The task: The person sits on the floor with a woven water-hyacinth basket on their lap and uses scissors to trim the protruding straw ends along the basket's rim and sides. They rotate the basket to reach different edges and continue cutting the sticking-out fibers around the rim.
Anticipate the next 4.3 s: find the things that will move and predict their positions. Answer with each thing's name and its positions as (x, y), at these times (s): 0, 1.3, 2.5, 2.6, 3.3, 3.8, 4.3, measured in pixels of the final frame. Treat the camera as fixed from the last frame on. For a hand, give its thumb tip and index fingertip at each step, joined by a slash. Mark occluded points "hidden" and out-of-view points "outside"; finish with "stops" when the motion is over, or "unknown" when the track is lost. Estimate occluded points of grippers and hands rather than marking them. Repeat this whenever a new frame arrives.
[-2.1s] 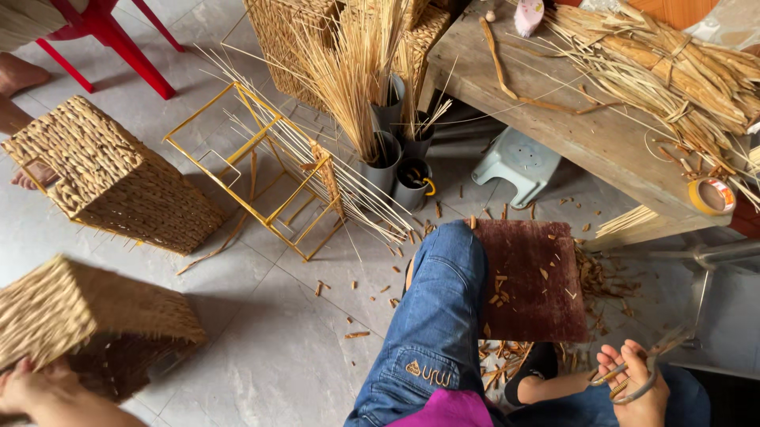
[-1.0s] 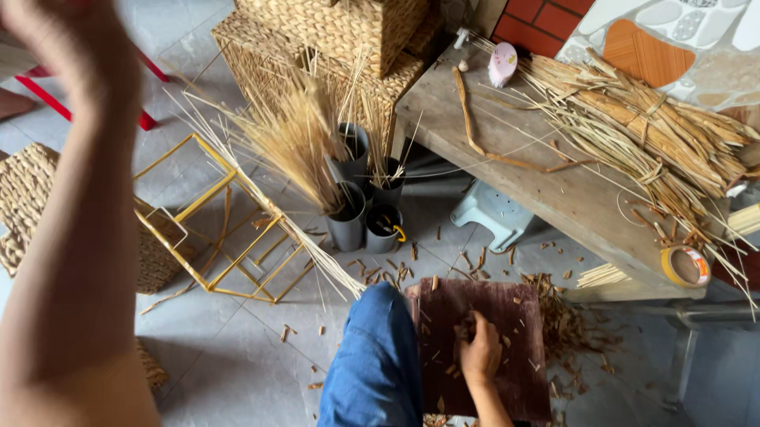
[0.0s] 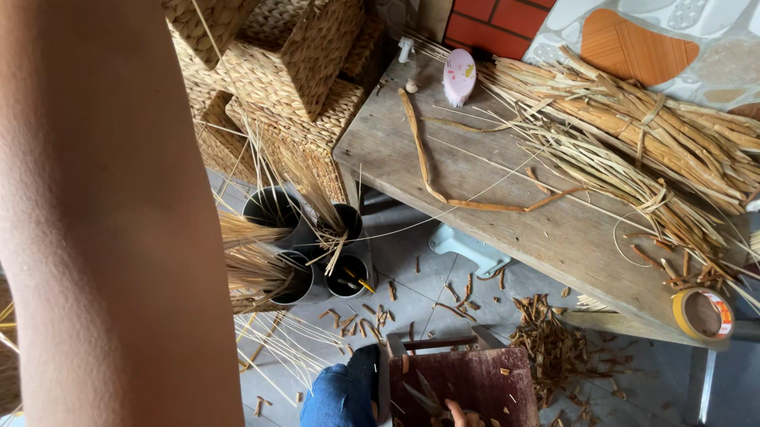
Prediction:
metal scissors: (432, 404) outside outside (737, 421) (578, 387) outside (726, 159)
teal plastic clothes hanger: hidden hidden outside outside outside (737, 351) (660, 184)
right hand: (425, 403)/(441, 379) outside outside outside/(737, 410) (608, 419)/(602, 377) (732, 346)/(737, 327) (687, 159)/(707, 148)

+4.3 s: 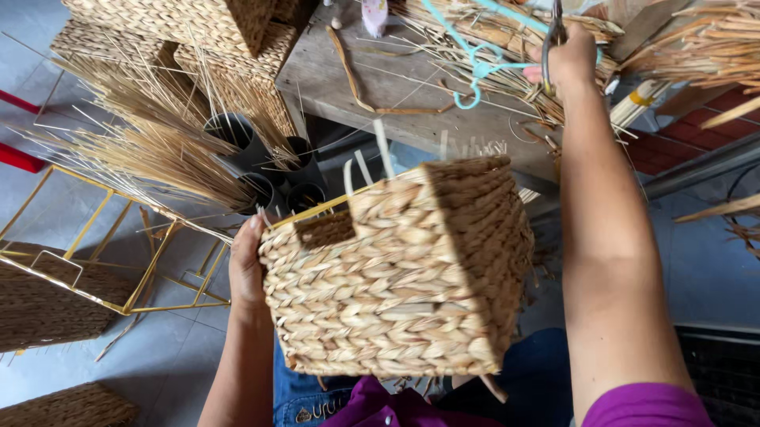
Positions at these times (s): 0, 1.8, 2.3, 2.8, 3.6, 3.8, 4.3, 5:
metal scissors: (553, 42) (625, 320) (625, 322) (626, 323) (633, 320) (635, 320) (639, 318) (642, 316)
woven basket with protruding straw ends: (398, 267) (478, 314) (471, 329) (469, 322) (469, 316) stops
left hand: (253, 219)/(270, 221) (396, 411)/(418, 403) (427, 403)/(445, 375) (432, 401)/(449, 375) (442, 387)/(456, 352) (443, 389)/(457, 353) (453, 370)/(468, 329) (458, 357)/(469, 325)
right hand: (530, 46)/(542, 37) (633, 288)/(627, 284) unknown

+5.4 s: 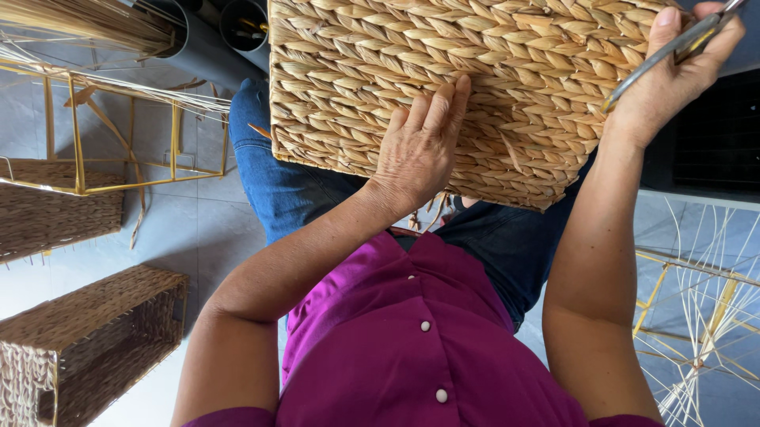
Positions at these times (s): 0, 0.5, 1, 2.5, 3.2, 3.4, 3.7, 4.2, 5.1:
metal scissors: (689, 42) (688, 41) (695, 38) (696, 21) (640, 56) (639, 79) (671, 111) (678, 119) (352, 47)
woven basket with protruding straw ends: (454, 93) (454, 90) (453, 88) (450, 62) (444, 57) (444, 61) (439, 72) (458, 53) (430, 28)
left hand: (445, 136)/(459, 71) (450, 122)/(461, 74) (455, 100)/(470, 23) (450, 57)/outside (280, 70)/(275, 53) (277, 84)/(276, 63) (268, 133)/(266, 102) (290, 145)/(276, 117) outside
right hand: (668, 13)/(697, 9) (668, 11)/(696, 11) (670, 10)/(701, 8) (661, 4)/(692, 1) (599, 57)/(627, 43) (595, 84)/(622, 68) (611, 107)/(647, 94) (625, 105)/(652, 100) (383, 92)/(349, 21)

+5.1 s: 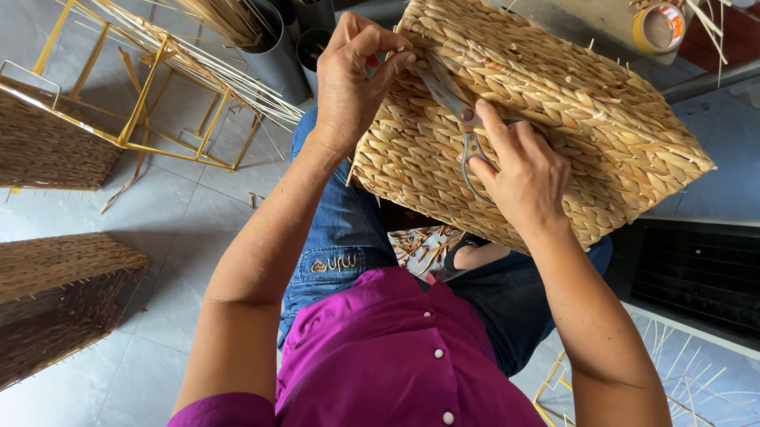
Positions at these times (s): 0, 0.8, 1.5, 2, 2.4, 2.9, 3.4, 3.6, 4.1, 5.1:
metal scissors: (465, 119) (557, 204) (585, 203) (565, 191) (657, 217) (676, 211) (675, 223) (628, 230) (581, 252) (543, 238)
woven basket with protruding straw ends: (522, 125) (527, 140) (523, 147) (536, 148) (541, 143) (556, 145) (563, 165) stops
left hand: (414, 57)/(402, 45) (442, 124)/(448, 115) (555, 138)/(556, 134) (569, 116)/(569, 111) (604, 161)/(621, 137) (668, 133)/(675, 119) (609, 120)/(621, 122) (603, 156)/(614, 152) (511, 230)/(503, 246) (524, 227)/(527, 236)
right hand: (470, 160)/(480, 102) (534, 219)/(573, 188) (574, 226)/(603, 197) (562, 221)/(585, 186) (627, 233)/(676, 215) (646, 238)/(696, 208) (645, 239)/(689, 217) (603, 246)/(648, 225) (575, 273)/(596, 249) (548, 268)/(557, 234)

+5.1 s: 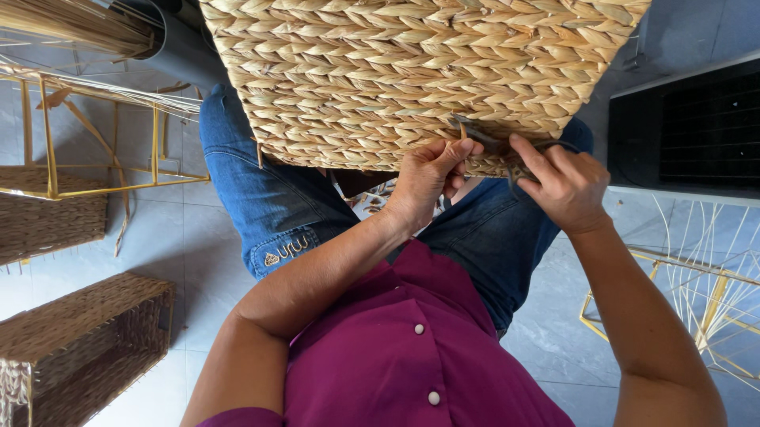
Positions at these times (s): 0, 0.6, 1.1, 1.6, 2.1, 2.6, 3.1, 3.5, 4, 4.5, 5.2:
metal scissors: (505, 147) (586, 131) (585, 125) (575, 120) (541, 115) (536, 120) (530, 125) (525, 131) (483, 142) (486, 145) (390, 136)
woven basket with protruding straw ends: (416, 77) (417, 78) (407, 89) (405, 72) (402, 70) (399, 70) (401, 70) (405, 72) (412, 72) (415, 57) (400, 53)
left hand: (467, 143)/(477, 153) (248, 107)/(211, 81) (247, 89)/(229, 54) (390, 81)/(396, 60) (467, 55)/(466, 42) (471, 40)/(470, 27) (470, 68)/(463, 58) (453, 39)/(447, 32) (419, 111)/(408, 104) (429, 103)/(417, 99) (256, 115)/(233, 111)
right hand: (524, 180)/(514, 138) (553, 149)/(595, 125) (556, 144)/(600, 114) (549, 142)/(586, 114) (551, 151)/(556, 106) (546, 159)/(547, 108) (527, 164)/(539, 112) (520, 167)/(533, 116) (501, 177)/(493, 130) (494, 168)/(488, 123) (414, 166)/(392, 120)

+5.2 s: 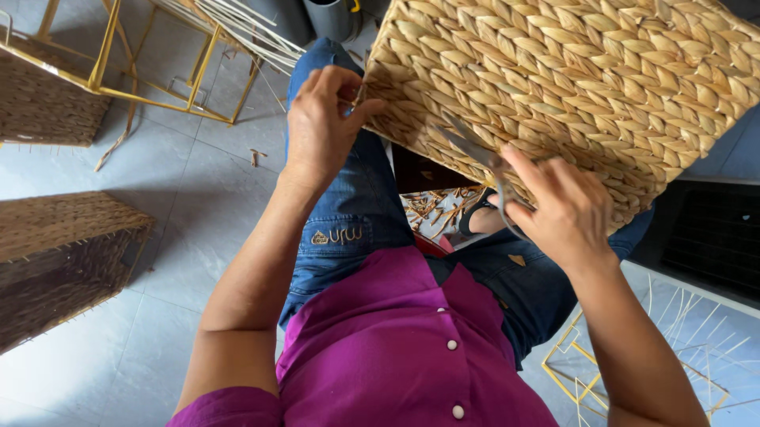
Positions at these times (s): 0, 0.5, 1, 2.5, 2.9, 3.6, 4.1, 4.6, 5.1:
metal scissors: (494, 164) (427, 125) (488, 124) (432, 117) (529, 77) (507, 71) (566, 208) (587, 249) (602, 279)
woven basket with protruding straw ends: (552, 95) (556, 92) (547, 92) (547, 92) (563, 89) (547, 112) (536, 128) (529, 129) (526, 121)
left hand: (376, 97)/(356, 85) (359, 87)/(354, 85) (349, 79)/(346, 55) (375, 48)/(364, 40) (450, 1)/outside unknown
right hand: (501, 197)/(509, 151) (449, 162)/(432, 112) (483, 165)/(495, 113) (451, 162)/(441, 105) (514, 123)/(543, 69) (516, 111)/(523, 59) (542, 222)/(582, 192) (558, 255)/(599, 238) (582, 283)/(603, 266)

